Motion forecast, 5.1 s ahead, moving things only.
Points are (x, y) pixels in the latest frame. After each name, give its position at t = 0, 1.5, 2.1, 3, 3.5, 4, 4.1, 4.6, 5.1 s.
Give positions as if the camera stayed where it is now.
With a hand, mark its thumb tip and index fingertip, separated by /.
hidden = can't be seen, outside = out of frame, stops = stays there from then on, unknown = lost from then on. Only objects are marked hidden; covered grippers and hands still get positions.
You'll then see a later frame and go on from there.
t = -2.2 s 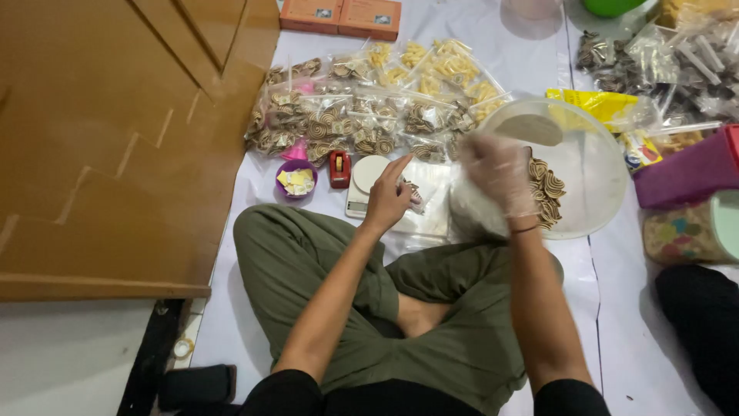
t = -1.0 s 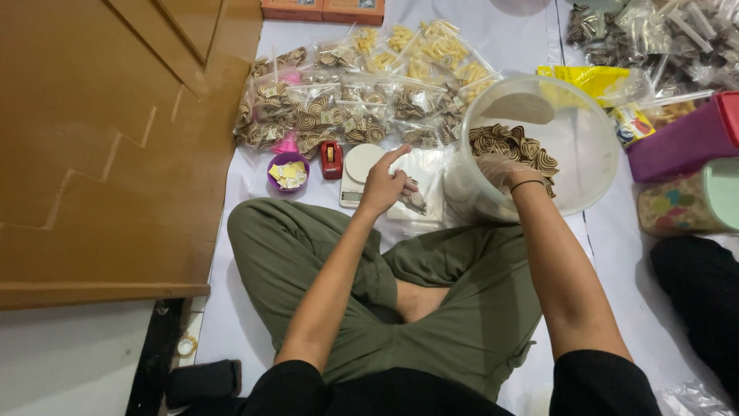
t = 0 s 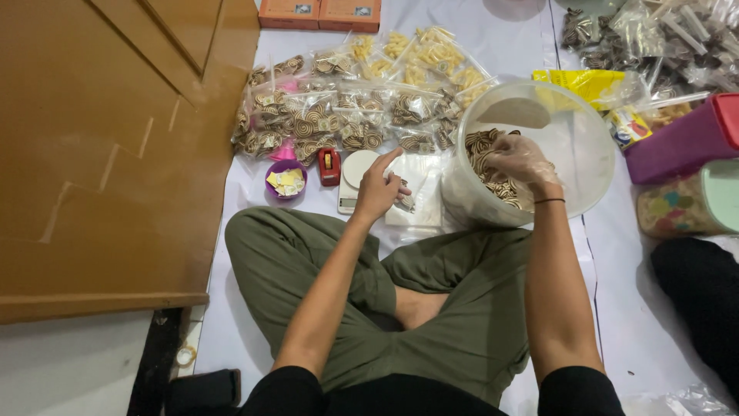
small clear plastic bag of spiral crackers: (403, 194) (412, 182) (412, 187) (413, 190) (409, 187) (417, 182) (417, 183) (412, 179) (401, 178)
handful of brown spiral crackers: hidden hidden hidden hidden (500, 142) (425, 156) (420, 160) hidden hidden
left hand: (391, 177)/(402, 149) (406, 180)/(416, 141) (404, 181)/(415, 144) (403, 181)/(414, 147) (396, 179)/(408, 144) (408, 176)/(415, 139) (410, 179)/(418, 140) (402, 178)/(410, 140) (392, 176)/(400, 139)
right hand: (480, 160)/(487, 155) (493, 136)/(495, 131) (467, 185)/(467, 159) (471, 195)/(466, 177) (492, 156)/(494, 139) (416, 160)/(419, 159) (412, 167)/(420, 162) (410, 172)/(406, 150) (484, 153)/(484, 145)

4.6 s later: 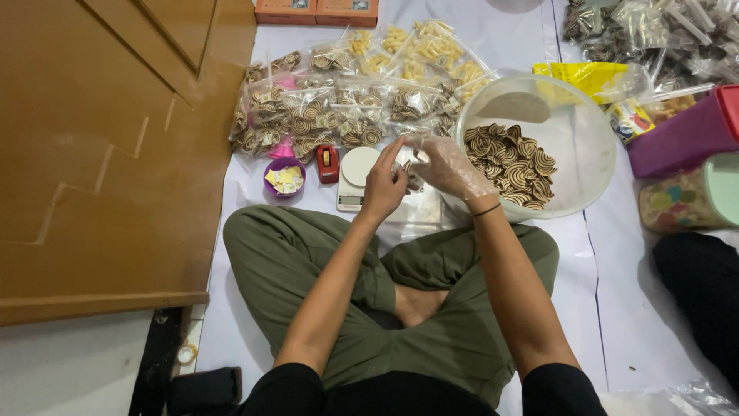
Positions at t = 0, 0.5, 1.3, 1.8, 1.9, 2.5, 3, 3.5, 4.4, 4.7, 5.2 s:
small clear plastic bag of spiral crackers: (411, 174) (400, 174) (406, 177) (399, 173) (400, 172) (406, 174) (395, 177) (404, 164) (405, 186) (404, 180) (395, 167)
left hand: (401, 174)/(409, 135) (391, 172)/(399, 134) (393, 169)/(398, 136) (392, 167)/(400, 132) (392, 166)/(399, 131) (397, 172)/(409, 136) (390, 159)/(388, 128) (365, 219)/(368, 199) (360, 200)/(360, 194) (332, 174)/(332, 161) (348, 212)/(339, 186)
right hand: (409, 167)/(405, 146) (484, 148)/(484, 140) (494, 187)/(485, 175) (497, 123)/(499, 121) (499, 111)/(503, 109) (416, 156)/(413, 149) (406, 176)/(407, 176) (421, 153)/(423, 160) (425, 171)/(429, 182) (422, 167)/(426, 177) (405, 155)/(412, 161)

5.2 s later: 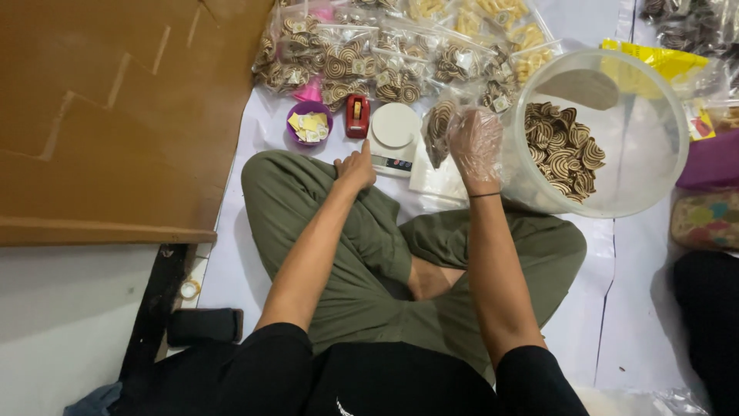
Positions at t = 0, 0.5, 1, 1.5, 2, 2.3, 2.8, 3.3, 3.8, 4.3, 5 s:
small clear plastic bag of spiral crackers: (439, 131) (411, 107) (394, 122) (400, 124) (400, 124) (400, 123) (397, 120) (392, 124) (401, 123) (400, 123) (392, 121)
left hand: (371, 170)/(365, 141) (353, 139)/(341, 103) (381, 157)/(385, 122) (357, 141)/(360, 115) (380, 156)/(385, 150) (381, 155)/(384, 145) (407, 172)/(426, 149) (405, 155)/(423, 130) (413, 133)/(412, 127) (410, 140)/(417, 131) (407, 140)/(416, 126)
right hand: (454, 119)/(459, 127) (434, 98)/(425, 105) (419, 126)/(420, 129) (452, 125)/(451, 132) (445, 133)/(446, 129) (426, 145)/(436, 136) (416, 134)/(425, 135) (419, 128)/(424, 136) (580, 115)/(572, 128) (449, 149)/(440, 140) (415, 137)/(413, 136)

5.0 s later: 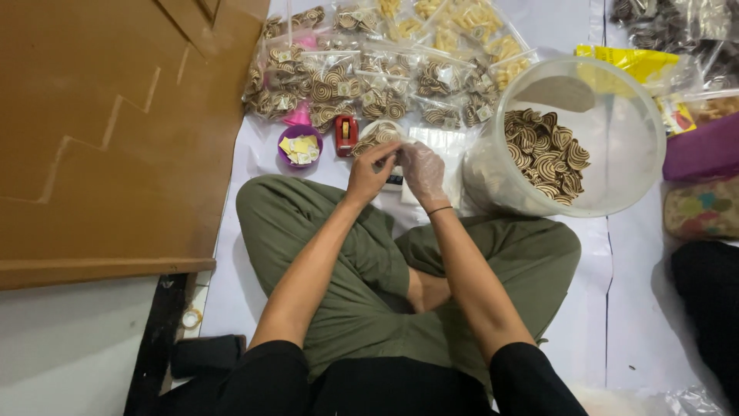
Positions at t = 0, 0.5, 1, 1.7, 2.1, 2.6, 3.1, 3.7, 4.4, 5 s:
left hand: (396, 156)/(403, 143) (393, 152)/(396, 134) (395, 158)/(402, 139) (389, 153)/(396, 133) (390, 153)/(396, 132) (396, 162)/(405, 143) (390, 155)/(395, 134) (381, 166)/(399, 132) (357, 159)/(356, 128) (344, 154)/(341, 127)
right hand: (404, 152)/(402, 151) (528, 121)/(532, 115) (423, 160)/(414, 153) (426, 147)/(419, 147) (535, 118)/(537, 114) (402, 159)/(402, 149) (491, 148)/(481, 136) (468, 158)/(462, 135) (428, 162)/(425, 144) (454, 159)/(448, 146)

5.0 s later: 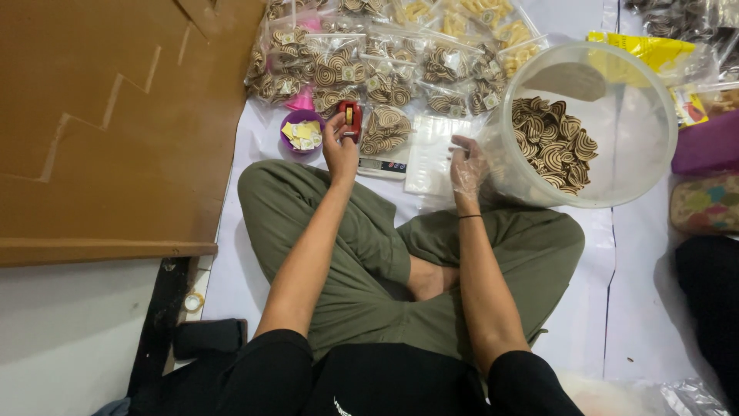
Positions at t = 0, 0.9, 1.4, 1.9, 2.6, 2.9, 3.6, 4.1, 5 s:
left hand: (346, 143)/(343, 115) (383, 164)/(390, 149) (366, 152)/(374, 137) (346, 135)/(346, 119) (379, 162)/(383, 148) (385, 163)/(389, 146) (392, 171)/(393, 149) (391, 171)/(394, 154) (382, 162)/(374, 145)
right hand: (458, 149)/(452, 136) (396, 131)/(401, 121) (462, 128)/(460, 118) (535, 123)/(536, 122) (411, 133)/(404, 131) (412, 133)/(396, 132) (416, 139)/(401, 135) (529, 126)/(531, 102) (421, 150)/(406, 143)

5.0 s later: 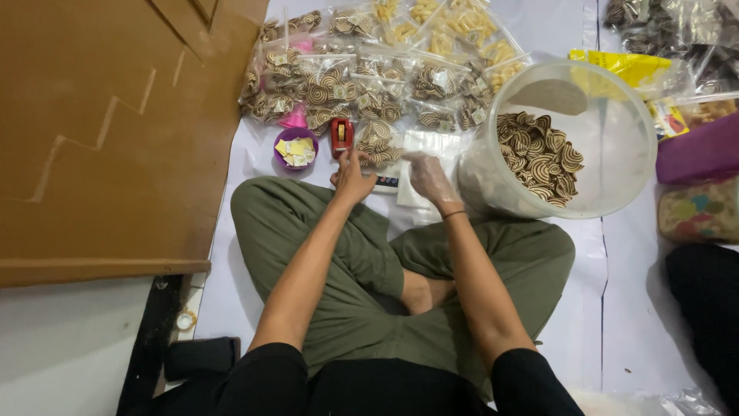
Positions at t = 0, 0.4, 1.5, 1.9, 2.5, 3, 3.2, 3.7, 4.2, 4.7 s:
left hand: (375, 177)/(367, 160) (378, 179)/(372, 162) (367, 175)/(371, 155) (372, 177)/(380, 163) (362, 165)/(366, 148) (344, 154)/(346, 135) (345, 154)/(347, 137) (374, 187)/(384, 180) (375, 190)/(384, 174) (364, 170)/(372, 160)
right hand: (413, 165)/(398, 158) (389, 159)/(384, 148) (387, 163)/(393, 141) (384, 153)/(389, 144) (434, 135)/(434, 127) (524, 147)/(527, 138) (541, 130)/(540, 121) (418, 168)/(406, 155) (405, 163)/(394, 155) (516, 140)/(510, 133)

